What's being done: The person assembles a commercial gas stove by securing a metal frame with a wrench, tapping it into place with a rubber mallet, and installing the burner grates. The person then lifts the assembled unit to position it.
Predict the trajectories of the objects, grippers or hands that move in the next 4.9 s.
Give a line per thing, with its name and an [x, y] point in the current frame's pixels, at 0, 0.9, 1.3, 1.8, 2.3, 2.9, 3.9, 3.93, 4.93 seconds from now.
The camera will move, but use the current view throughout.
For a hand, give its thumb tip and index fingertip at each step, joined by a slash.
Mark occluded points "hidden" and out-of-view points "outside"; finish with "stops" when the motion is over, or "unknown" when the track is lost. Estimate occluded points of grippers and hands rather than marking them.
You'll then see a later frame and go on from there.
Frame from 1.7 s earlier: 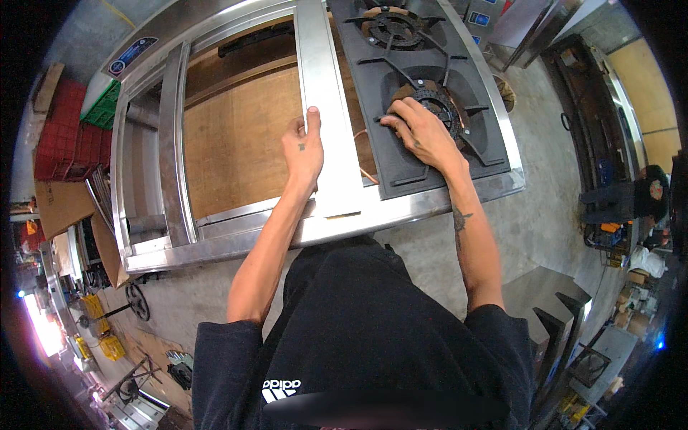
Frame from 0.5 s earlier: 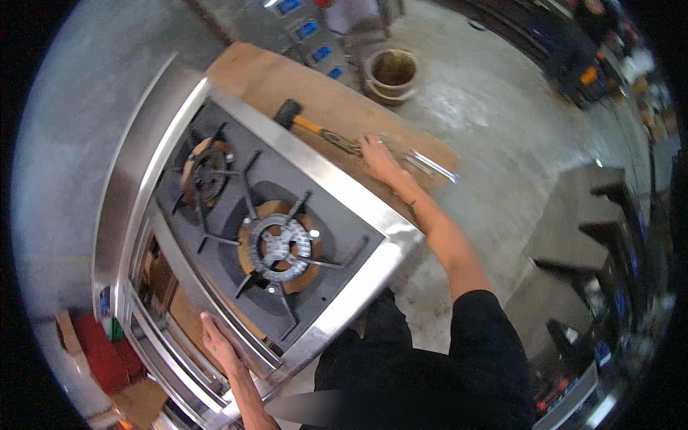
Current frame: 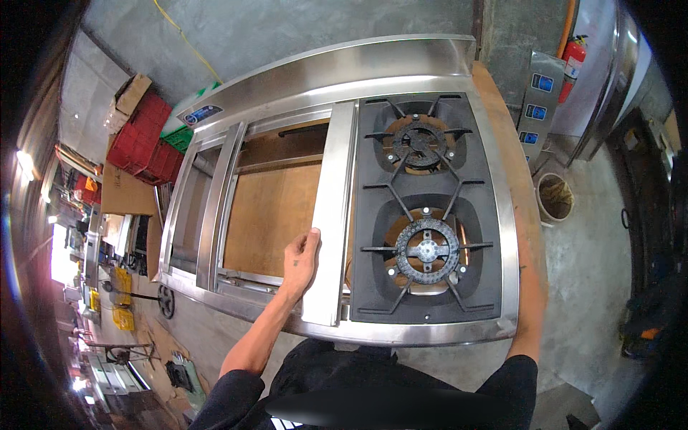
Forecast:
rubber mallet with orange handle: [524, 208] [627, 266] [605, 297] [455, 357] [364, 356] [363, 336] [345, 116] [342, 122] [278, 169]
stainless steel divider bar: [332, 213] [278, 241] [283, 237] [282, 247] [262, 254] [274, 221] [276, 216] [277, 215] [278, 193]
left hand: [315, 231]/[320, 249] [320, 229]/[328, 243] [325, 219]/[331, 227] [330, 215]/[336, 225] [328, 215]/[337, 222] [330, 201]/[345, 212] [338, 208]/[353, 218] [338, 207]/[353, 218] [351, 210]/[356, 201]
right hand: [506, 225]/[512, 217] [582, 323]/[590, 305] [542, 357]/[556, 335] [418, 371]/[417, 371] [340, 375]/[354, 379] [339, 358]/[351, 362] [337, 125]/[351, 145] [336, 135]/[349, 155] [292, 196]/[300, 171]

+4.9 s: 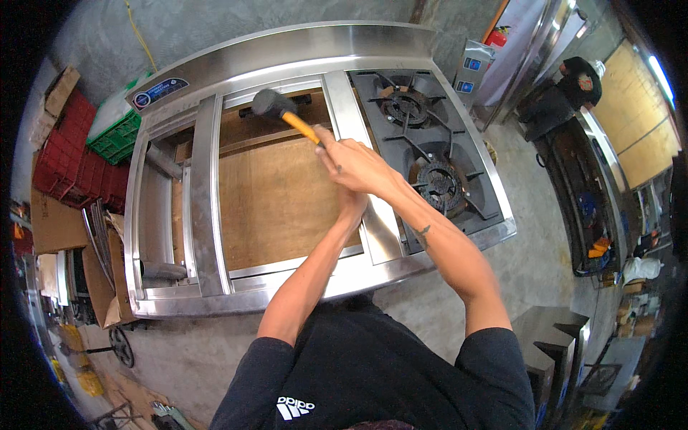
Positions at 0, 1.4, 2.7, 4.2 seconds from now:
rubber mallet with orange handle: [302, 127] [314, 119] [356, 185] [434, 237]
stainless steel divider bar: [354, 134] [364, 168] [367, 170] [368, 161]
left hand: [363, 167]/[358, 160] [360, 171]/[355, 174] [284, 175]/[300, 181] [388, 213]/[374, 211]
right hand: [324, 152]/[324, 128] [335, 150]/[338, 120] [387, 211]/[381, 196] [448, 280]/[452, 252]

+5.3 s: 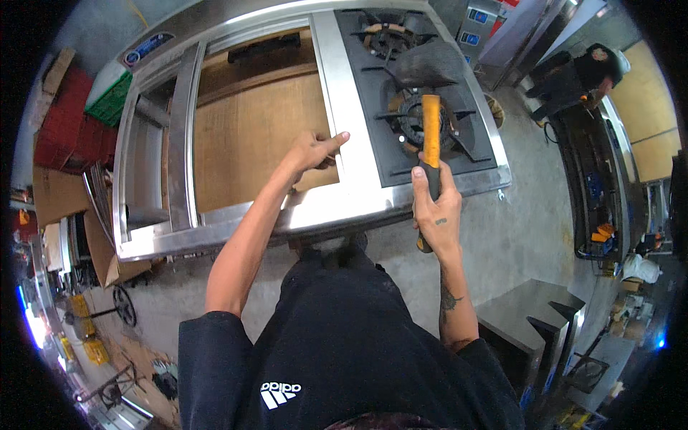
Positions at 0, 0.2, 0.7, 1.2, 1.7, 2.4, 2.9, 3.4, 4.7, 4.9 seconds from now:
rubber mallet with orange handle: [431, 134] [470, 176] [426, 292] [391, 341] [407, 343] [413, 348] [446, 282] [493, 122] [456, 167] [456, 167]
stainless steel divider bar: [344, 95] [349, 76] stops
left hand: [347, 134]/[333, 152] [321, 129]/[319, 147] [246, 257]/[263, 254] [254, 364]/[257, 368] [292, 322]/[294, 320] [305, 373]/[307, 373] [278, 328]/[282, 327] [272, 337]/[276, 335] [271, 368]/[276, 367] [256, 377]/[263, 376]
right hand: [421, 171]/[425, 162] [442, 196]/[442, 197] [417, 289]/[416, 296] [389, 341]/[386, 346] [402, 348]/[407, 352] [410, 354]/[412, 356] [437, 282]/[442, 273] [484, 122]/[494, 123] [223, 304]/[217, 296] [213, 297]/[211, 289]

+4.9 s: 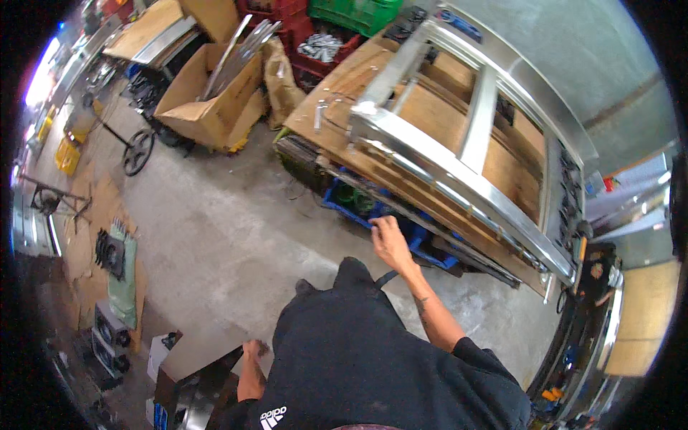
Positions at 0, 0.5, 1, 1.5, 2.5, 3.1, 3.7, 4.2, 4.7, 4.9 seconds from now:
black double burner grate: [505, 110] [505, 110] [505, 110] [505, 110] [496, 95] [487, 94] [483, 88] [487, 82] [480, 76] [479, 74]
left hand: [256, 330]/[263, 333] [215, 210]/[217, 214] [215, 142]/[213, 146] [323, 58]/[323, 63] [492, 83]/[490, 89] [482, 83]/[482, 88] [479, 70]/[479, 73] [489, 66]/[488, 67] [480, 62]/[480, 66] [478, 54]/[479, 61]
right hand: [374, 230]/[374, 223] [287, 162]/[285, 157] [336, 68]/[341, 59] [416, 40]/[436, 42] [415, 55]/[428, 60] [414, 54]/[429, 59] [412, 53]/[430, 57] [410, 45]/[432, 53] [413, 45]/[437, 54] [415, 44]/[439, 52]

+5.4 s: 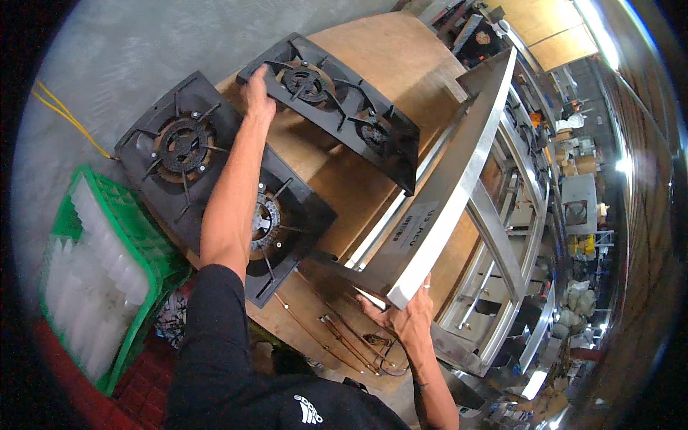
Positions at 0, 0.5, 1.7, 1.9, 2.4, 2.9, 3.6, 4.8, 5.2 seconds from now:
black double burner grate: [335, 110] [337, 109] [422, 127] [426, 169] [376, 353] [237, 325] [224, 361] hidden hidden
left hand: [263, 66]/[262, 67] [262, 71]/[263, 69] [441, 63]/[468, 27] [412, 93]/[439, 36] [256, 255]/[232, 179] [238, 303]/[211, 270] [273, 318]/[245, 290] outside outside
right hand: [363, 305]/[403, 275] [362, 299]/[397, 272] [356, 283]/[396, 267] [356, 278]/[396, 261] [377, 273]/[400, 257] outside/[335, 25] [205, 213]/[226, 245] unknown

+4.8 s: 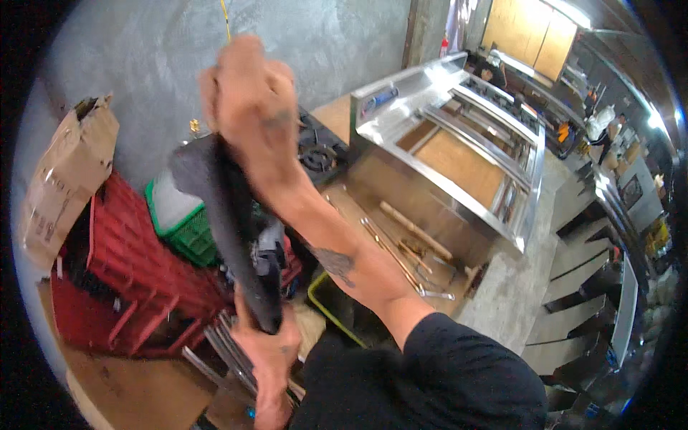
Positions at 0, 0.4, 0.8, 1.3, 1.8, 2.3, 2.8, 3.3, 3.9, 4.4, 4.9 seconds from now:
black double burner grate: [239, 220] [337, 411] [390, 400] [539, 356] [576, 335] [572, 237] [548, 155] [521, 144] [517, 136] [517, 147] [514, 146]
left hand: [279, 303]/[247, 276] outside outside/[362, 423] [518, 394]/[533, 365] [609, 338]/[615, 320] [592, 216]/[593, 200] [516, 132]/[501, 123] [473, 103]/[451, 118] [468, 93]/[452, 102] [458, 97]/[441, 113] [453, 101]/[437, 116]
right hand: [211, 65]/[222, 97] [298, 240]/[280, 267] [407, 318]/[395, 342] [567, 324]/[553, 323] [537, 365]/[528, 356] [575, 295]/[567, 291] [587, 177]/[578, 179] [562, 159]/[554, 163] [560, 162]/[553, 166] [562, 167]/[555, 168] [563, 167]/[556, 167]

